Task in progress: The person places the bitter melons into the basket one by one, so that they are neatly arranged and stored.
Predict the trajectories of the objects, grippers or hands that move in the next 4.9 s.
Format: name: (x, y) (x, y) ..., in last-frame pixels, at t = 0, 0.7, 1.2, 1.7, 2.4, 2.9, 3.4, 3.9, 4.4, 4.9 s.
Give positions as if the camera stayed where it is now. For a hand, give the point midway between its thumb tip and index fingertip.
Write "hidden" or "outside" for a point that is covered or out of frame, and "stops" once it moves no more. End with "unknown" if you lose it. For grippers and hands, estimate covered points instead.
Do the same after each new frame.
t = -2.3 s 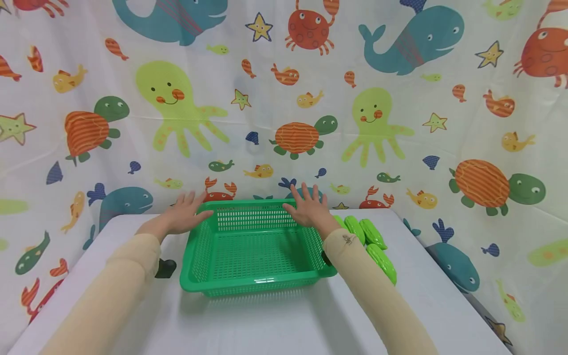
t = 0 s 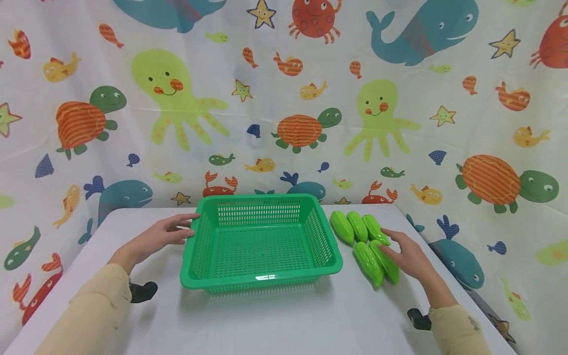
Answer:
green bitter melon: (385, 261) (385, 261) (385, 261) (385, 262) (386, 261) (384, 251) (374, 230) (346, 211) (310, 204) (280, 205)
right hand: (376, 240) (381, 253) (379, 257) (378, 257) (380, 257) (382, 245) (371, 225) (340, 205) (303, 199) (272, 198)

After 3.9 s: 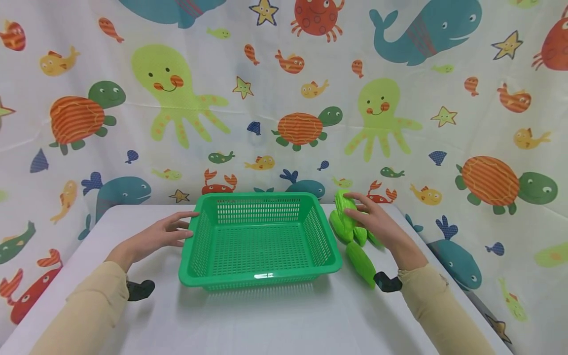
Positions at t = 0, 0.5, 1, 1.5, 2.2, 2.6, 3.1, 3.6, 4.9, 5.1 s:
green bitter melon: (346, 211) (311, 204) (281, 204) (254, 215) (232, 220) (227, 222) (224, 235) (223, 238) (217, 240) (216, 240)
right hand: (340, 204) (303, 198) (272, 197) (243, 207) (220, 213) (215, 215) (211, 229) (210, 232) stops

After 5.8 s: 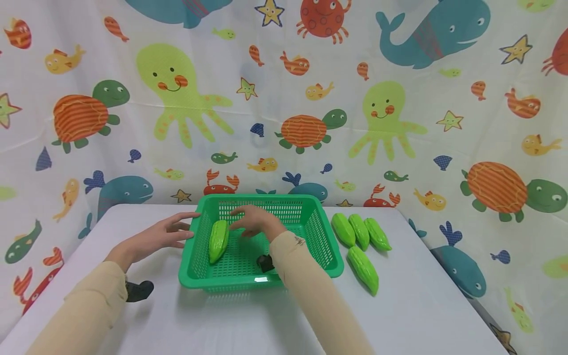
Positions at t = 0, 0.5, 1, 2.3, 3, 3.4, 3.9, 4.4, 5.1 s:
green bitter melon: (363, 269) (363, 269) (363, 269) (363, 269) (362, 268) (361, 267) (358, 268) (357, 261) (349, 222)
right hand: (224, 222) (239, 213) (272, 221) (361, 256) (358, 263) (355, 264) (353, 265) (354, 257) (351, 222)

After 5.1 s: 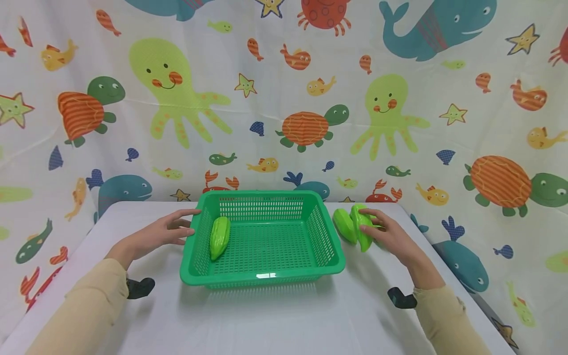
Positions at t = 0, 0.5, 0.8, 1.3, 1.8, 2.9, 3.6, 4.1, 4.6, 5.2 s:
green bitter melon: (361, 227) (342, 198) (332, 186) (307, 185) (286, 196) (264, 210) (248, 220) (244, 226) (242, 232) (238, 237)
right hand: (356, 220) (335, 191) (324, 179) (299, 177) (276, 189) (251, 202) (235, 214) (229, 219) (228, 224) (225, 230)

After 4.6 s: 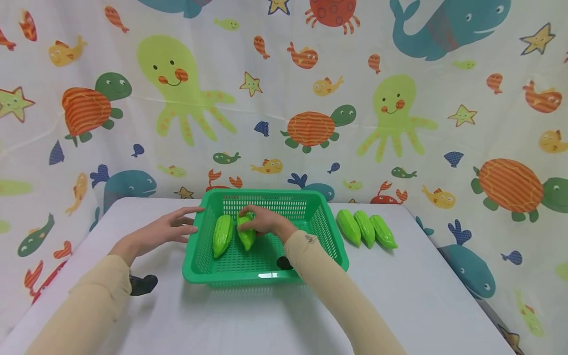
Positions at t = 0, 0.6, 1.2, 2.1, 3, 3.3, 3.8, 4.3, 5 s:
right hand: (232, 223) (229, 229) (228, 229) (230, 224) (262, 204) (277, 205) (311, 213) (359, 210) (379, 224)

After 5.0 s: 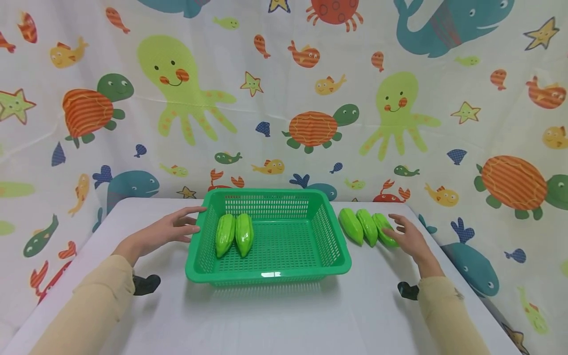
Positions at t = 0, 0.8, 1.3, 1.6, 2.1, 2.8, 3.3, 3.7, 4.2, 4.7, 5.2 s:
green bitter melon: (385, 230) (385, 228) (385, 229) (385, 230) (388, 231) (386, 208) (369, 197) (352, 193) (332, 193) (318, 194) (305, 196)
right hand: (382, 223) (376, 228) (375, 229) (376, 229) (380, 228) (377, 204) (362, 191) (343, 188) (323, 187) (307, 189) (293, 191)

